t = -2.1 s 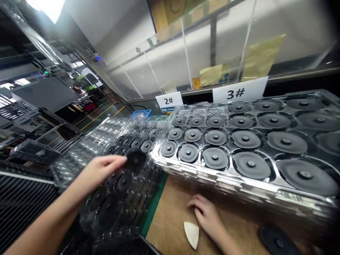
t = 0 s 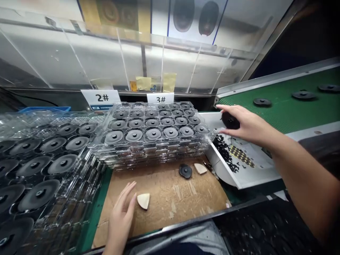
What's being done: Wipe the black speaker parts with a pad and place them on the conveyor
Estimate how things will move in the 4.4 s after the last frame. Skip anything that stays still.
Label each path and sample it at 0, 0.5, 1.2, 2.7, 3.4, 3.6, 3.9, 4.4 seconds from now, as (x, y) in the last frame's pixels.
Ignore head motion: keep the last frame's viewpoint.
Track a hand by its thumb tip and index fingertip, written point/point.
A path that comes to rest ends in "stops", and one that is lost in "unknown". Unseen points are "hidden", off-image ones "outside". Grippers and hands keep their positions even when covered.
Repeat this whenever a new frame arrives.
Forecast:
black oval speaker part: (230, 120) (160, 240) (108, 222) hidden (143, 209) (138, 205) (136, 204) (134, 200)
white triangular wiping pad: (143, 200) (143, 200) (132, 200) (135, 221) (157, 192) (157, 195) (158, 194) hidden
left hand: (137, 197)/(136, 185) (151, 237)/(157, 208) (94, 229)/(106, 208) (150, 215)/(160, 218) (125, 212)/(147, 196) (123, 210)/(135, 194) (127, 208)/(132, 192) (133, 213)/(134, 195)
right hand: (218, 133)/(217, 109) outside/(146, 213) (130, 202)/(125, 202) (146, 217)/(135, 224) (159, 193)/(155, 187) (157, 196)/(153, 190) (156, 193)/(151, 191) (135, 211)/(125, 204)

